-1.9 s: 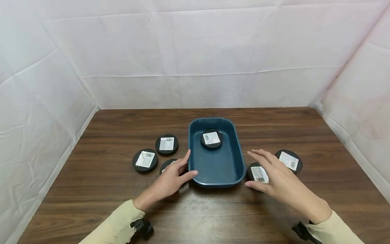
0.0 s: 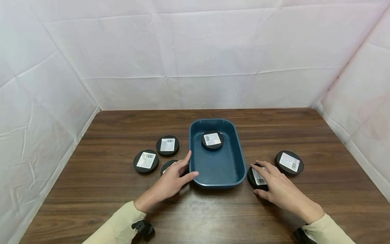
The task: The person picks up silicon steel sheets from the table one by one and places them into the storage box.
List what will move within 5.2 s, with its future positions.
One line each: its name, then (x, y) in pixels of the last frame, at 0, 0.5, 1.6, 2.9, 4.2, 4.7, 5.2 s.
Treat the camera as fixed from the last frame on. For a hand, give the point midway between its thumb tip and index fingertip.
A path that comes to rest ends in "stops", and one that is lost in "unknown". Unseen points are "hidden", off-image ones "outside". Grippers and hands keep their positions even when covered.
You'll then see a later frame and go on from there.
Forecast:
black round disc with white label: (259, 177) (259, 177) (259, 177) (260, 178) (264, 172) (262, 168) (259, 165)
right hand: (251, 175) (251, 174) (252, 173) (254, 175) (257, 169) (255, 164) (253, 161)

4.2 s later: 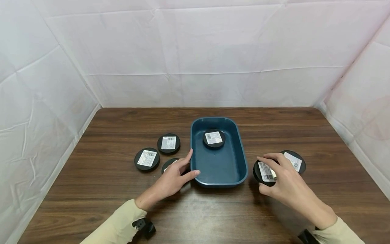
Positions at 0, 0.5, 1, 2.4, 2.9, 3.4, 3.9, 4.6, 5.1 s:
black round disc with white label: (266, 172) (265, 168) (261, 164) (242, 161) (237, 162) (231, 161) (227, 162) (224, 160) (222, 159)
right hand: (259, 168) (257, 163) (255, 160) (235, 158) (229, 160) (225, 160) (221, 160) (218, 158) (217, 157)

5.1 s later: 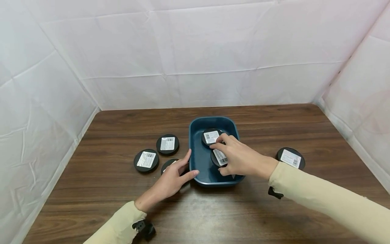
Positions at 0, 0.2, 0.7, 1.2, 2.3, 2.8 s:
black round disc with white label: (221, 158) (221, 158) (219, 159) (217, 161) stops
right hand: (216, 156) (215, 157) (213, 159) (211, 162) (208, 164) (207, 164)

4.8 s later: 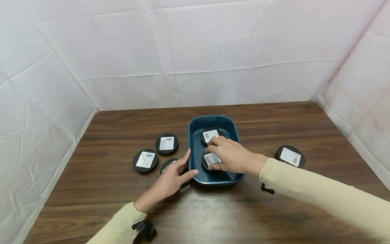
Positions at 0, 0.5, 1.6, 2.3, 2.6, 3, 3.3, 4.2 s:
right hand: (208, 158) (213, 154) (222, 156) (230, 158) (233, 158) (238, 162) (243, 164) (253, 164)

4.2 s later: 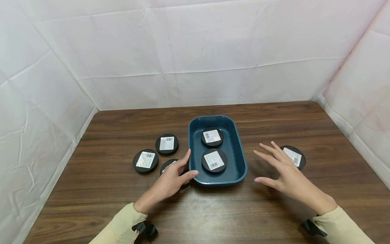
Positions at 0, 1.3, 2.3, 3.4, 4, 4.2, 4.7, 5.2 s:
right hand: (253, 164) (268, 160) (277, 156) (278, 153) stops

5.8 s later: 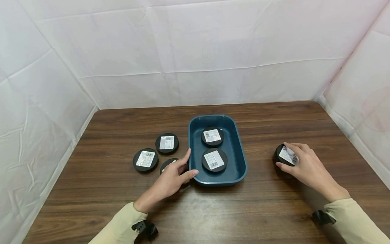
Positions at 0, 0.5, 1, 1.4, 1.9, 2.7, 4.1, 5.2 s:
black round disc with white label: (287, 156) (283, 158) (279, 157) (276, 159) (268, 160) (255, 160) (243, 154) (231, 147)
right hand: (279, 153) (274, 154) (270, 155) (267, 156) (260, 157) (247, 157) (235, 152) (225, 147)

